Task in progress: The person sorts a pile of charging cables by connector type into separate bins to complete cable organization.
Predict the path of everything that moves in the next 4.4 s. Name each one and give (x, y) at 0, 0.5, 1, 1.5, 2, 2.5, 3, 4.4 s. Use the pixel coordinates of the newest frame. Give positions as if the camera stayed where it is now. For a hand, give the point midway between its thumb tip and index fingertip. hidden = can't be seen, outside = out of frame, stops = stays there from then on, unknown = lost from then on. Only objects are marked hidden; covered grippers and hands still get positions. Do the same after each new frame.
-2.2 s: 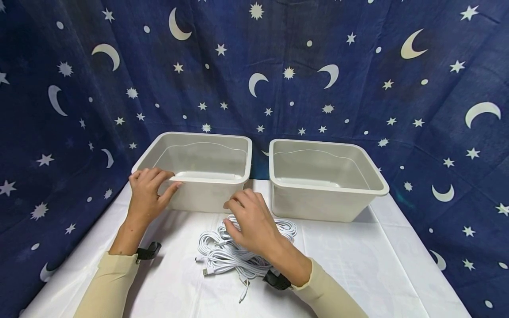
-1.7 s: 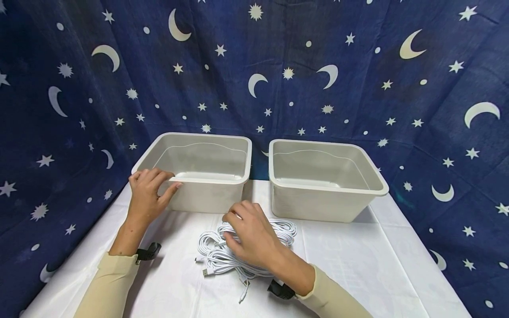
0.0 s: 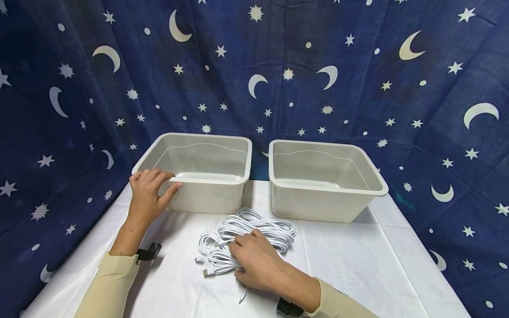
coiled white charging cable: (235, 259) (236, 259) (236, 261) (236, 257) (235, 251) (235, 243) (235, 234) (236, 204)
right hand: (237, 266) (241, 262) (241, 263) (241, 261) (242, 255) (240, 245) (239, 235) (239, 204)

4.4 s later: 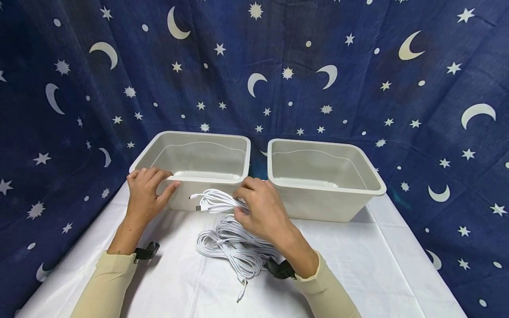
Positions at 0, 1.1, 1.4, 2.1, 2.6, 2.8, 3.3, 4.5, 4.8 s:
coiled white charging cable: (235, 203) (240, 200) (244, 197) (266, 180) (285, 170) (292, 169) (308, 167) hidden hidden
right hand: (237, 204) (241, 200) (244, 196) (266, 179) (286, 169) (292, 167) (309, 167) (318, 170) (312, 172)

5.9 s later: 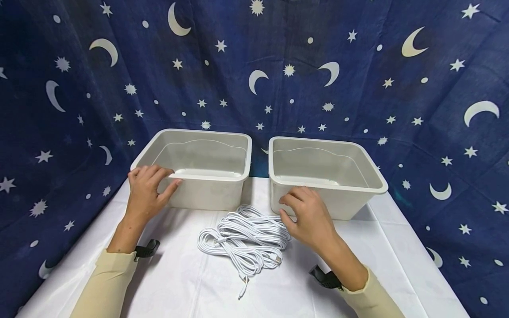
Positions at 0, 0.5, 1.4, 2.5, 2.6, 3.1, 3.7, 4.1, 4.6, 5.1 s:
coiled white charging cable: (254, 230) (254, 230) (253, 230) (254, 230) (255, 229) (259, 223) (269, 211) (286, 193) (302, 179) (322, 168)
right hand: (283, 208) (269, 224) (257, 240) (260, 237) (261, 235) (268, 225) (276, 210) (293, 193) (310, 178) (328, 167)

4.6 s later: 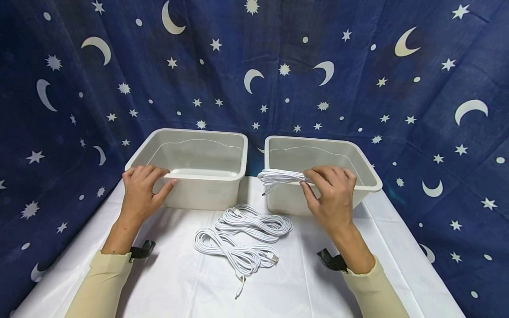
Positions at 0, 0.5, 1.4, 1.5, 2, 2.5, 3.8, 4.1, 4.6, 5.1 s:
coiled white charging cable: (298, 178) (317, 167) hidden hidden hidden hidden hidden hidden hidden hidden
right hand: (305, 176) (324, 166) (318, 170) (314, 172) (296, 182) (281, 192) (257, 220) (257, 222) (260, 226) (263, 220)

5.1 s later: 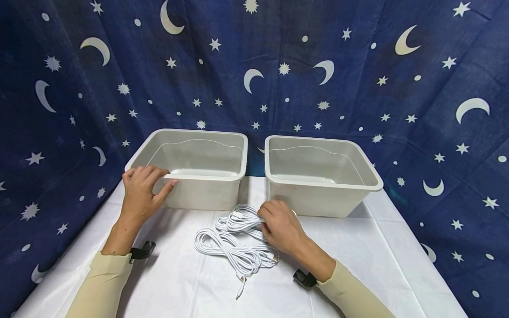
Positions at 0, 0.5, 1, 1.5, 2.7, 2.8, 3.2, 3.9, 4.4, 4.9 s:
coiled white charging cable: (260, 218) (266, 212) (276, 202) (295, 184) hidden hidden hidden hidden hidden hidden
right hand: (263, 220) (270, 210) (280, 199) (299, 184) (319, 173) (317, 174) (308, 178) (279, 196) (262, 212) (245, 229)

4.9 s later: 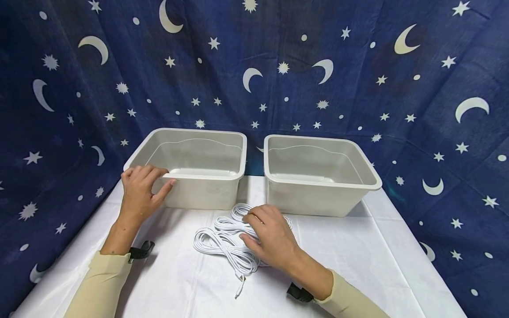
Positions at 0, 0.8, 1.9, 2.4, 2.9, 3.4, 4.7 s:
coiled white charging cable: (226, 249) (226, 249) (232, 250) (233, 251) (233, 252) (241, 239) (283, 194)
right hand: (244, 228) (231, 254) (240, 255) (240, 256) (241, 253) (249, 236) (292, 193)

